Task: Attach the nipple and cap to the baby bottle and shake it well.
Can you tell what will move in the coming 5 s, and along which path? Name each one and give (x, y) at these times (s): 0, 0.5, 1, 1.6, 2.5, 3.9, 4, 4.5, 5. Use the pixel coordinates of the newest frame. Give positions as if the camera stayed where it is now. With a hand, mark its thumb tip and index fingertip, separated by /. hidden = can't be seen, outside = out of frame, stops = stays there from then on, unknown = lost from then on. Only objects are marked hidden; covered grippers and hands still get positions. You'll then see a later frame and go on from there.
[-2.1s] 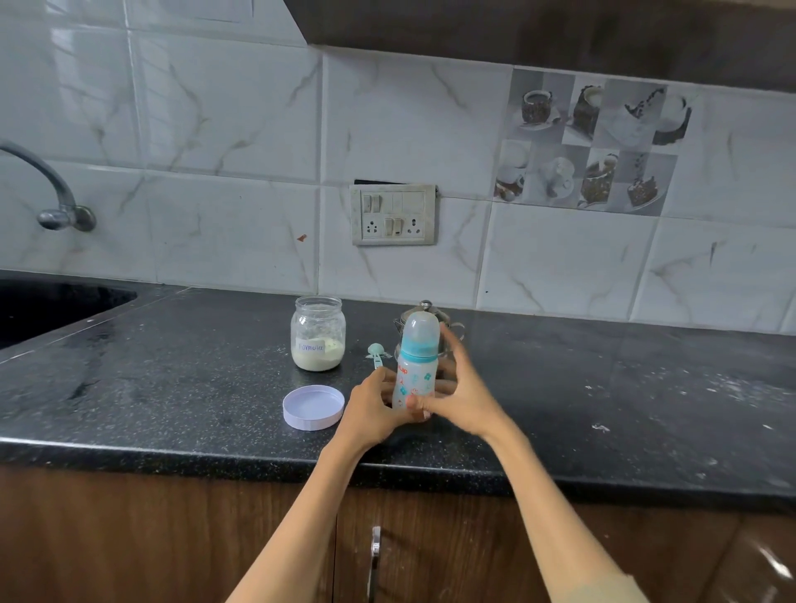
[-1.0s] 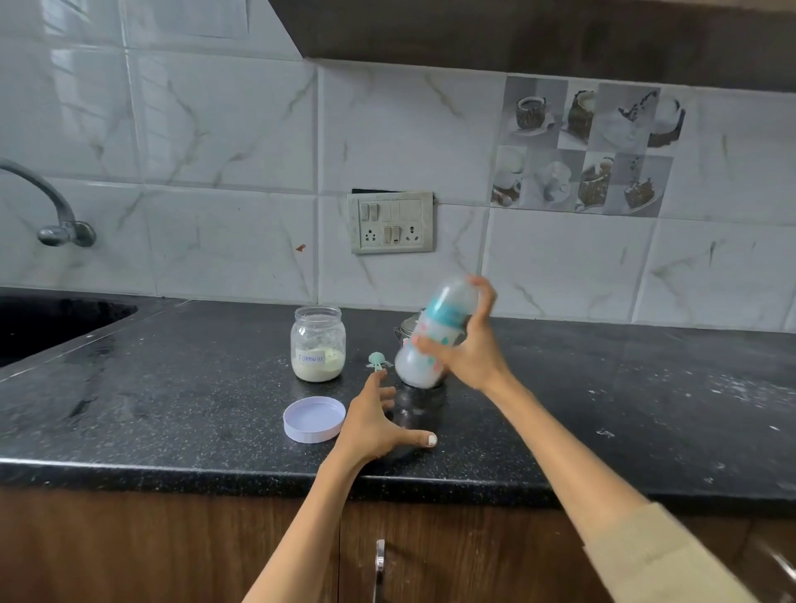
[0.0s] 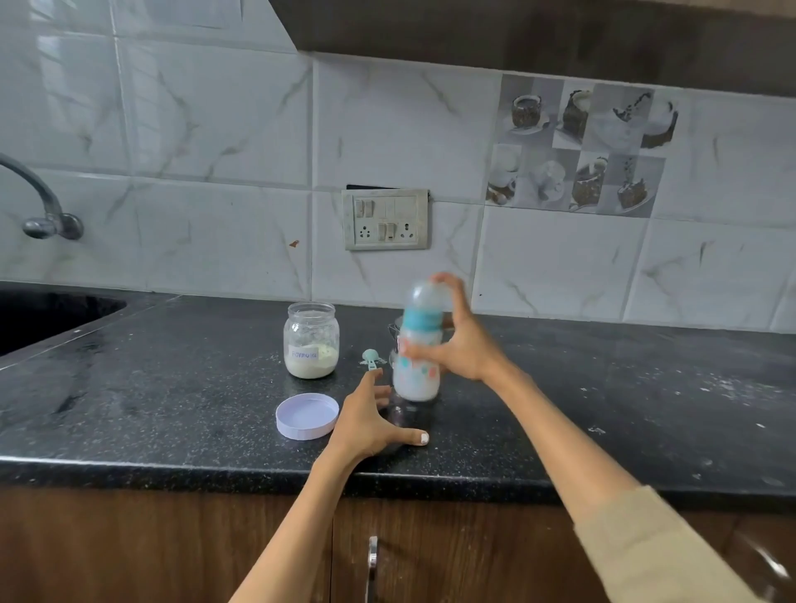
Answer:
baby bottle with teal collar and clear cap: (420, 342) (416, 357) (428, 328) (420, 343) (428, 330) (410, 370) (410, 369) (433, 253) (428, 330)
left hand: (429, 441)/(382, 370) (429, 441)/(382, 372) (428, 440)/(388, 374) (429, 440)/(382, 370) (429, 440)/(384, 371) (418, 423)/(396, 383) (418, 424)/(398, 385) (429, 432)/(377, 367) (428, 434)/(376, 369)
right hand: (406, 346)/(433, 282) (400, 361)/(423, 298) (407, 337)/(445, 284) (403, 346)/(429, 287) (411, 332)/(438, 278) (413, 414)/(416, 373) (397, 408)/(404, 372) (407, 284)/(412, 269) (410, 359)/(412, 341)

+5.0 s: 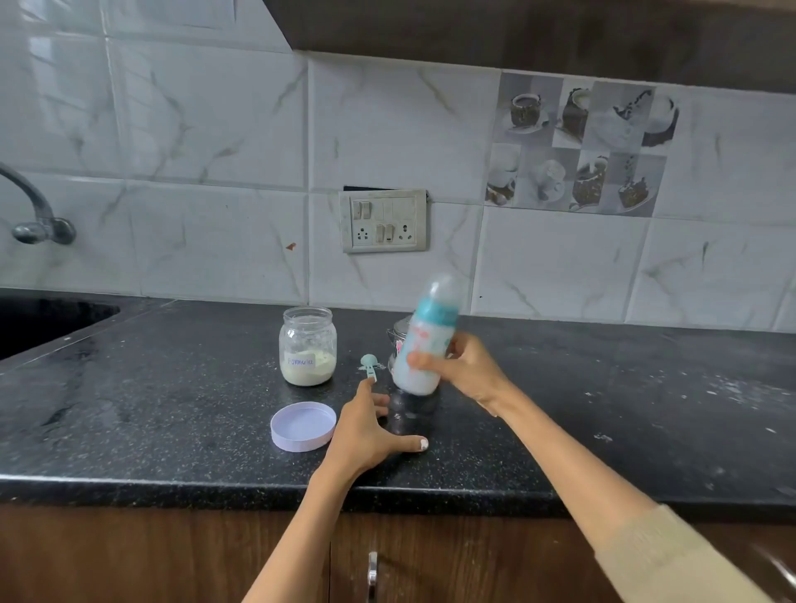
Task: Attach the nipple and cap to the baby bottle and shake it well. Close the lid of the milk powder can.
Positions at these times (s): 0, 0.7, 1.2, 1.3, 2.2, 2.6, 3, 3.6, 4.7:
baby bottle with teal collar and clear cap: (428, 336) (415, 352) (414, 357) (417, 368) (411, 380) (464, 372) (495, 355) stops
lavender plastic jar lid: (303, 425) (303, 425) (303, 425) (303, 425) (303, 425) (303, 425) (303, 425) (303, 425) (330, 384)
left hand: (429, 443)/(374, 376) (429, 443)/(377, 377) (431, 444)/(381, 378) (432, 438)/(390, 374) (404, 409)/(400, 386) (458, 396)/(454, 378) (491, 376)/(480, 362) (474, 385)/(451, 357) (351, 379)/(303, 408)
right hand: (410, 366)/(411, 347) (403, 371)/(405, 349) (402, 383)/(403, 356) (406, 394)/(404, 368) (417, 409)/(419, 384) (468, 399)/(470, 378) (502, 379)/(503, 362) (498, 398)/(507, 373) (317, 421)/(341, 364)

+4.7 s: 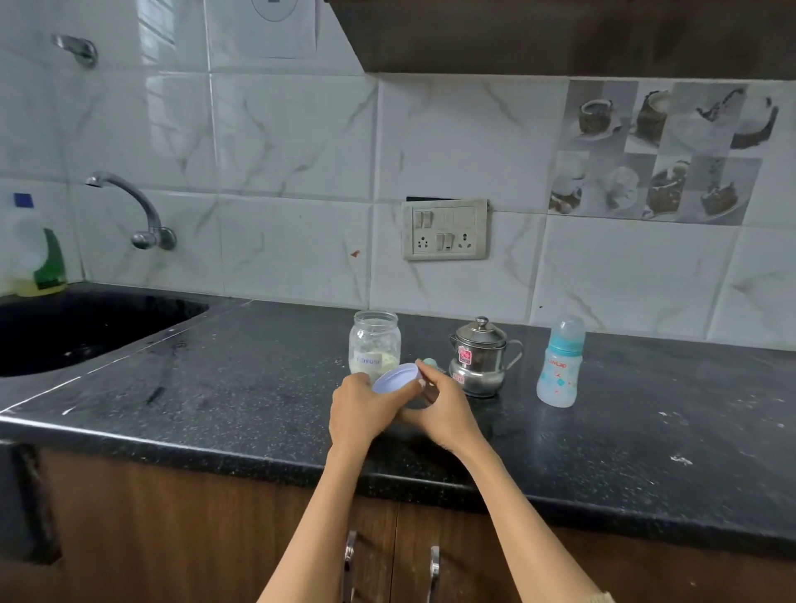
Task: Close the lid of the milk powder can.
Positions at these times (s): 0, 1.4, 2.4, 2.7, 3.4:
lavender plastic jar lid: (398, 382) (377, 316) stops
left hand: (418, 378)/(374, 402) (399, 337)/(372, 327) stops
right hand: (386, 416)/(407, 364) (369, 336)/(350, 314) (355, 313)/(382, 303) (363, 328)/(387, 314) (350, 323)/(382, 313)

